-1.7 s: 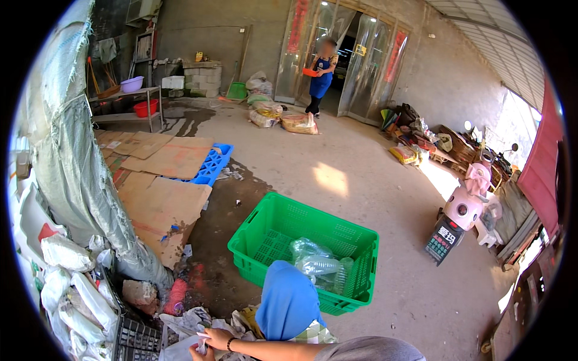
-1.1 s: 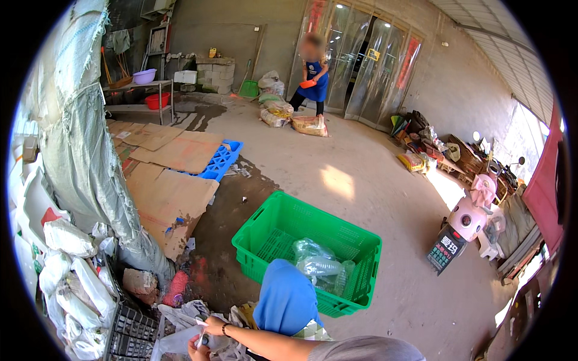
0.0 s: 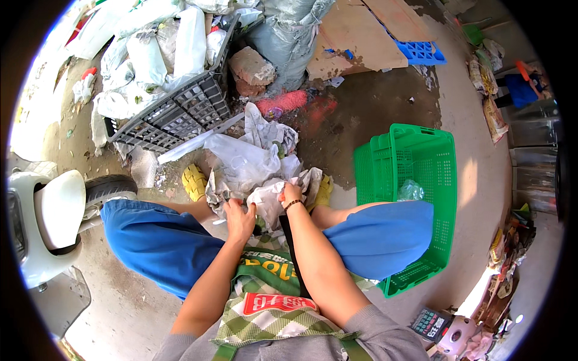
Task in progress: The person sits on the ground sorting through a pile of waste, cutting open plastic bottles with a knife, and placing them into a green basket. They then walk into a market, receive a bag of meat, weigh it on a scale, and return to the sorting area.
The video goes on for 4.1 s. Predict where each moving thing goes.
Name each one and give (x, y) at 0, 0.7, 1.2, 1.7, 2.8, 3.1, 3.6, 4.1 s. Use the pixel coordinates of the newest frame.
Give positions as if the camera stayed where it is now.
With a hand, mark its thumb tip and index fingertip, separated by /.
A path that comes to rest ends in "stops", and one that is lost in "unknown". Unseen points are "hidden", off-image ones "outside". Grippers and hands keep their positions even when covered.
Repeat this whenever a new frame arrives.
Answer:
small white-handled knife: (284, 176) (270, 171) (281, 177) (291, 165) (279, 181) (255, 170) (278, 129) (365, 99)
green gourd: (261, 198) (252, 184) (250, 187) (273, 180) (275, 191) (259, 179) (206, 169) hidden
crumpled paper wrapper: (267, 199) (259, 176) (267, 182) (270, 210) stops
left hand: (252, 206)/(239, 201) (259, 197)/(247, 180) (260, 193)/(244, 177) (285, 190)/(269, 169) (287, 208)/(284, 179) (274, 204)/(256, 173) (227, 198)/(227, 180) (250, 201)/(256, 179)
right hand: (284, 181)/(283, 183) (259, 176)/(268, 172) (274, 189)/(277, 190) (282, 170)/(288, 167) (276, 192)/(289, 185) (255, 184)/(268, 173) (289, 139)/(293, 142) (361, 115)/(367, 118)

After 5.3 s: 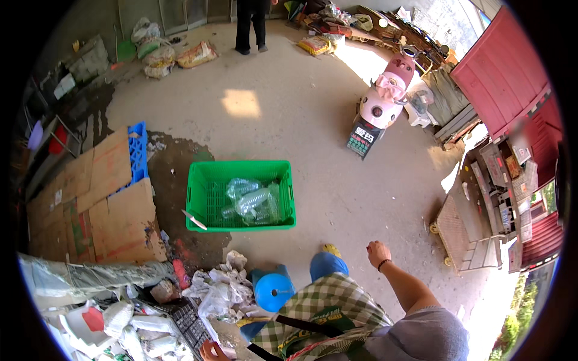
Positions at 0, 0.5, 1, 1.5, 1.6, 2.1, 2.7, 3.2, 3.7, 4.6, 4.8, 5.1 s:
left clear plastic door curtain: (197, 11) (197, 11) (197, 11) (197, 11) (197, 11) (197, 11) (197, 11) (197, 11) outside hidden hidden hidden
left hand: (216, 348)/(211, 345) (338, 200)/(314, 190) (323, 67)/(318, 62) (309, 13)/(307, 10) (294, 14)/(290, 12) outside outside outside outside outside outside outside
right hand: (369, 248)/(370, 249) (411, 183)/(410, 187) (362, 70)/(361, 70) (336, 30)/(336, 31) (324, 15)/(323, 17) (312, 34)/(312, 37) outside/(273, 1) outside outside outside outside outside

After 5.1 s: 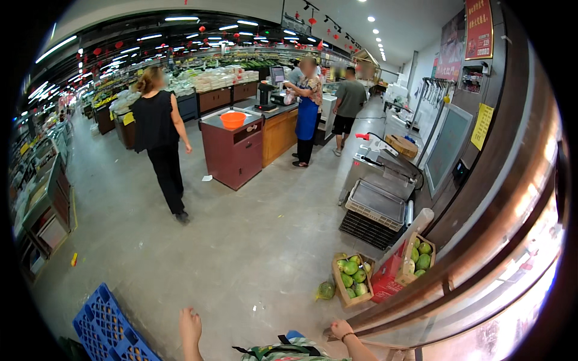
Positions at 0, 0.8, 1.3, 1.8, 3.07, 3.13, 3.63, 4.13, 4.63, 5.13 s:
clear plastic bag of meat: hidden (284, 99) (284, 99) (288, 110) (309, 98) (308, 98) (305, 94) (304, 91) (298, 91) (291, 87)
left hand: (196, 317)/(191, 310) (225, 215)/(220, 215) (264, 138)/(265, 144) (271, 136)/(273, 141) (306, 111)/(304, 112) (305, 111)/(303, 112) (300, 107)/(302, 109) (299, 103)/(301, 106) (298, 97)/(292, 98) (287, 94)/(284, 94)
right hand: (330, 325)/(332, 327) (300, 200)/(303, 205) (315, 164)/(317, 167) (277, 122)/(279, 121) (319, 113)/(312, 113) (318, 112)/(311, 112) (308, 100)/(308, 101) (302, 97)/(300, 99) (298, 98)/(295, 99) (294, 92)/(294, 91)

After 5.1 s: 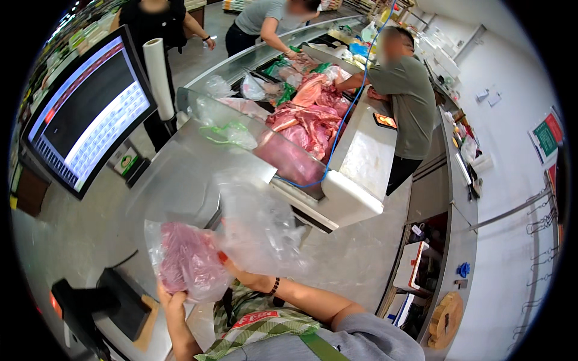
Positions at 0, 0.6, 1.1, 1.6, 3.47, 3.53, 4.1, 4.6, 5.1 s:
clear plastic bag of meat: (191, 260) (179, 199) (176, 181) (180, 182) (153, 212) (153, 219) (151, 226) stops
left hand: (181, 293)/(168, 265) (146, 239)/(131, 229) (171, 216)/(153, 213) (142, 241)/(138, 249) (153, 252)/(149, 258) (159, 253)/(151, 260) (177, 291)/(168, 290) (175, 307)/(169, 304) (169, 291)/(160, 289)
right hand: (224, 260)/(222, 247) (198, 217)/(189, 210) (181, 219)/(165, 206) (206, 184)/(201, 183) (196, 188)/(187, 185) (195, 186)/(186, 185) (113, 146)/(104, 144) (104, 120)/(105, 108) (164, 128)/(162, 118)

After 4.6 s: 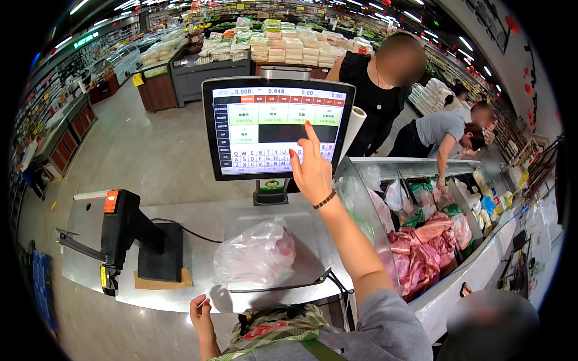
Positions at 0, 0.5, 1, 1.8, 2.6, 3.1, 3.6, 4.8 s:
clear plastic bag of meat: (259, 253) (259, 253) (263, 251) (249, 241) (234, 236) (248, 240) (244, 241) (167, 311)
white price label: hidden hidden (330, 281) (335, 287) (282, 269) (264, 234) (262, 236) hidden
left hand: (206, 304)/(204, 297) (218, 294)/(212, 286) (242, 289)/(223, 267) (235, 229)/(233, 224) (213, 230)/(218, 227) (225, 230)/(228, 224) (220, 231)/(222, 227) (197, 338)/(185, 325)
right hand: (294, 154)/(301, 146) (335, 206)/(340, 197) (328, 283)/(331, 278) (330, 287)/(333, 286) (289, 274)/(290, 274) (271, 239)/(272, 236) (272, 243)/(271, 233) (142, 309)/(140, 305)

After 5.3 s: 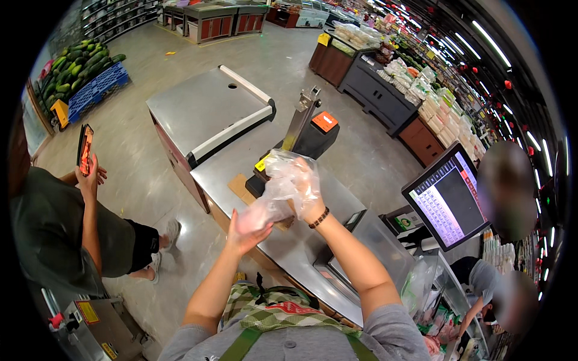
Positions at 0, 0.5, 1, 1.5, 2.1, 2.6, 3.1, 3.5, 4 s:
clear plastic bag of meat: (274, 200) (246, 167) (262, 235) (189, 145) (197, 117) (203, 102) (203, 102) (203, 102) hidden
left hand: (234, 211)/(257, 212) (230, 161)/(228, 147) (245, 235)/(252, 236) (149, 238)/(154, 229) (121, 306)/(124, 302) (57, 199)/(62, 200) (74, 126)/(79, 130) (66, 115)/(70, 118) (45, 124)/(47, 124)
right hand: (277, 181)/(274, 171) (269, 165)/(266, 151) (270, 210)/(269, 194) (210, 102)/(208, 99) (195, 114)/(197, 101) (82, 131)/(79, 127) (127, 192)/(130, 196) (99, 186)/(102, 191) (94, 92)/(93, 93)

